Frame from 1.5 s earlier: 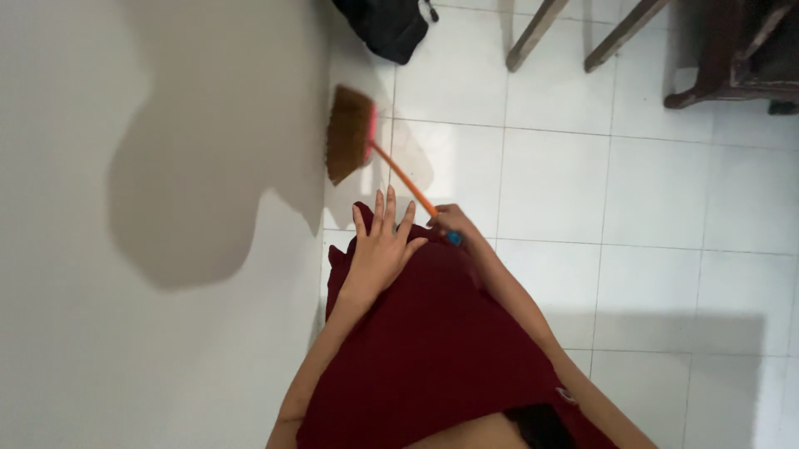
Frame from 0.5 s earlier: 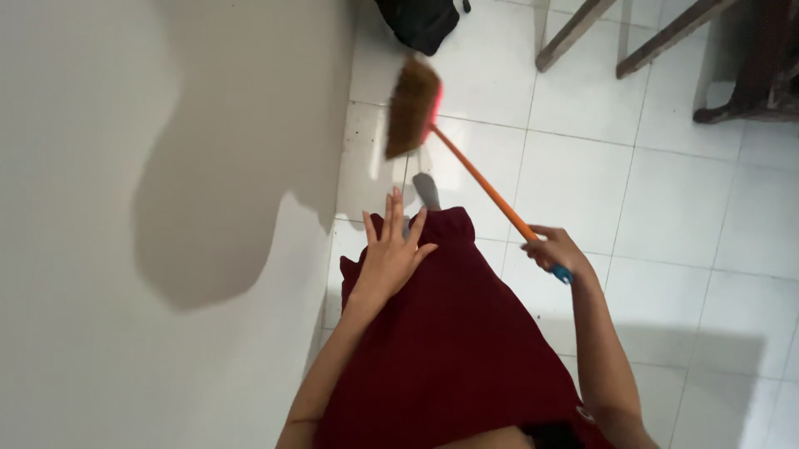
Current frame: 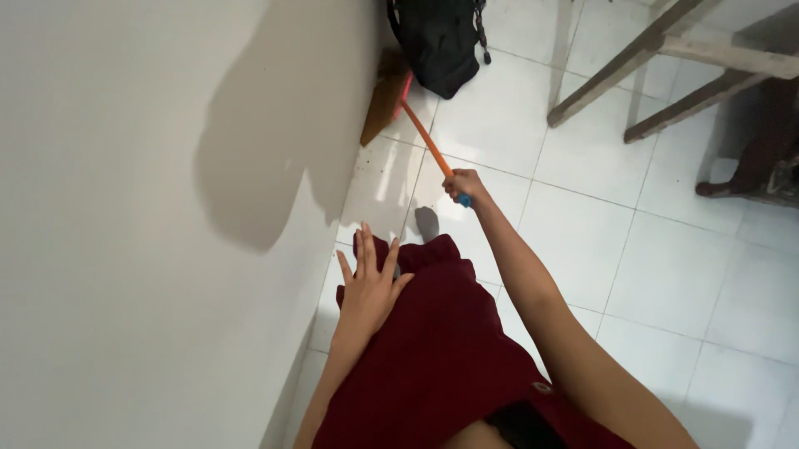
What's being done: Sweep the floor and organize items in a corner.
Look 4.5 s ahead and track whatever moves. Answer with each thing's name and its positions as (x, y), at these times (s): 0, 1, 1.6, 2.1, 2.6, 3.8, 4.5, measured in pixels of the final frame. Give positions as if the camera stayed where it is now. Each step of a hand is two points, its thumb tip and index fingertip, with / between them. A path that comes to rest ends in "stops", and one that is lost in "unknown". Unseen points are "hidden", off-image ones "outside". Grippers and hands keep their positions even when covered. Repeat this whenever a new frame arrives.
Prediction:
broom with orange handle: (408, 110) (446, 165) (408, 188) (430, 189) (561, 211) (635, 242) (593, 142)
left hand: (410, 275)/(394, 239) (422, 286)/(410, 247) (413, 302)/(402, 263) (422, 307)/(416, 268) (453, 288)/(456, 243) (566, 233)/(579, 193) (579, 199)/(588, 159)
right hand: (444, 183)/(443, 181) (483, 247)/(481, 250) (465, 277)/(461, 276) (475, 264)/(477, 267) (529, 301)/(541, 295) (596, 307)/(595, 306) (630, 254)/(622, 252)

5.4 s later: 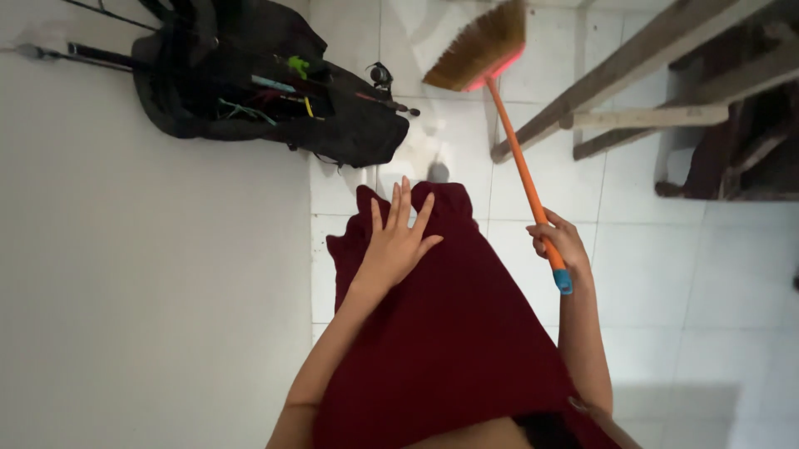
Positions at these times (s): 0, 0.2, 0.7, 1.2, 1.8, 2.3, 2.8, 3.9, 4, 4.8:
broom with orange handle: (496, 96) (459, 61) (365, 46) (455, 21) (427, 13) (370, 8) (438, 9) (390, 13) (374, 13) (483, 45)
left hand: (441, 240)/(430, 197) (435, 205)/(416, 160) (424, 137)/(384, 98) (445, 108)/(409, 62) (456, 87)/(420, 39) (438, 94)/(396, 58) (468, 88)/(433, 43) (454, 97)/(418, 54) (452, 98)/(415, 55) (503, 113)/(502, 58)
right hand: (532, 230)/(533, 210) (526, 181)/(525, 160) (424, 90)/(420, 88) (508, 88)/(510, 90) (502, 86)/(493, 79) (441, 64)/(438, 64) (497, 83)/(490, 86) (448, 97)/(445, 84) (438, 91)/(431, 79) (515, 129)/(515, 130)

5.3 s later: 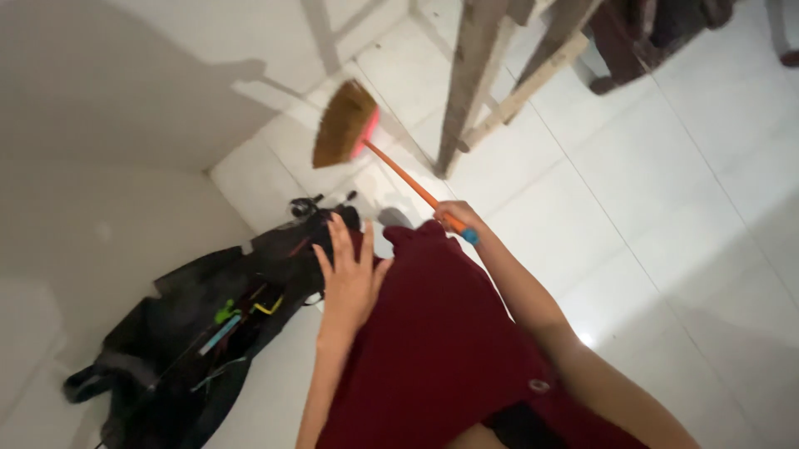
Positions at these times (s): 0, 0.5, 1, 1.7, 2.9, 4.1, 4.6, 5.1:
broom with orange handle: (373, 148) (320, 161) (312, 174) (352, 135) (403, 144) (355, 145) (411, 163) (412, 159)
left hand: (392, 260)/(367, 221) (379, 269)/(349, 236) (376, 265)/(341, 234) (401, 254)/(366, 223) (393, 257)/(361, 222) (342, 246)/(300, 225) (371, 240)/(338, 207) (381, 249)/(349, 215)
right hand: (436, 212)/(437, 214) (395, 214)/(393, 214) (386, 189)/(385, 189) (448, 204)/(442, 191) (431, 210)/(434, 203) (356, 99)/(373, 87) (433, 97)/(459, 96) (442, 87)/(459, 105)

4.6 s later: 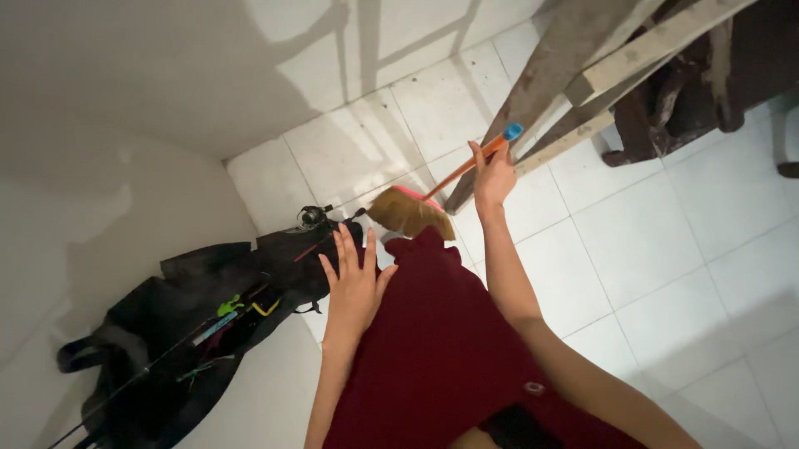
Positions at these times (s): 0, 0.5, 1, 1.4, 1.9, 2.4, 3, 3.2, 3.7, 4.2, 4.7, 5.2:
black fishing rod bag: (210, 324) (210, 324) (210, 324) (210, 324) (210, 324) (210, 324) (212, 331) (211, 341) (231, 341) (270, 390) (481, 405) (733, 418)
left hand: (395, 267)/(370, 230) (403, 277)/(379, 239) (400, 280)/(375, 242) (384, 277)/(345, 247) (311, 338)/(261, 342) (223, 393)/(193, 421) (198, 369)/(213, 376) (202, 370)/(216, 377) (242, 370)/(245, 374) (288, 425)/(282, 422) outside outside
right hand: (473, 141)/(496, 145) (482, 134)/(493, 153) (481, 135)/(496, 156) (404, 195)/(416, 174) (257, 297)/(234, 279) (212, 311)/(129, 323) (197, 330)/(181, 321) (195, 344)/(183, 337) (222, 345)/(220, 336) (287, 423)/(293, 411) outside/(526, 446) (779, 447)/outside

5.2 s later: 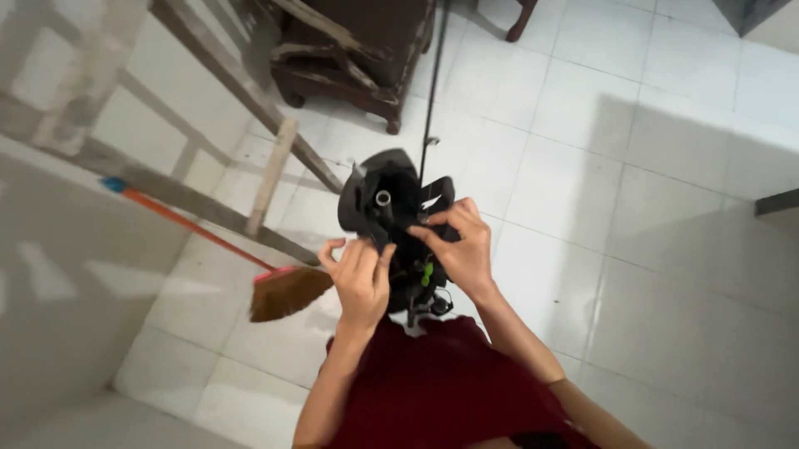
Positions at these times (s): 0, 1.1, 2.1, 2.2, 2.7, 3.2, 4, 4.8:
black fishing rod bag: (399, 237) outside outside outside outside outside outside outside
left hand: (392, 247)/(379, 257) outside outside outside outside unknown
right hand: (413, 229)/(427, 223) outside outside outside outside outside outside outside

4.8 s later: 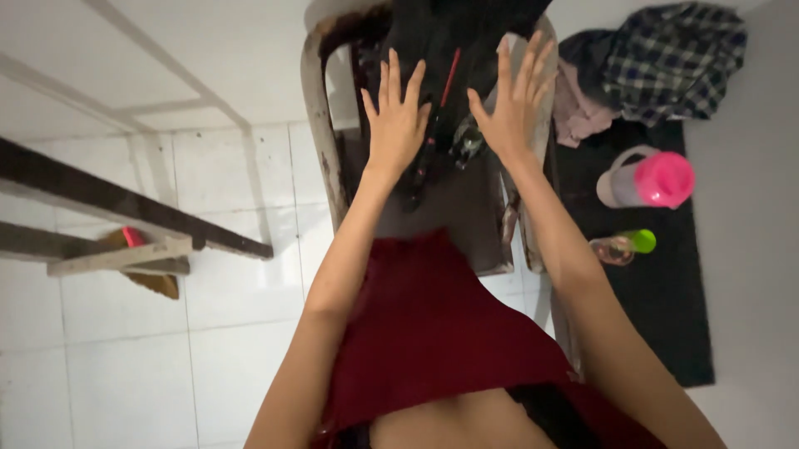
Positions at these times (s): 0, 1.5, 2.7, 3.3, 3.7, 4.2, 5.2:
broom with orange handle: (131, 239) (131, 239) (131, 239) outside outside outside outside
left hand: (426, 106)/(419, 62) outside outside outside outside outside outside
right hand: (470, 88)/(506, 44) (146, 414)/(90, 403) outside outside outside outside outside/(14, 307)

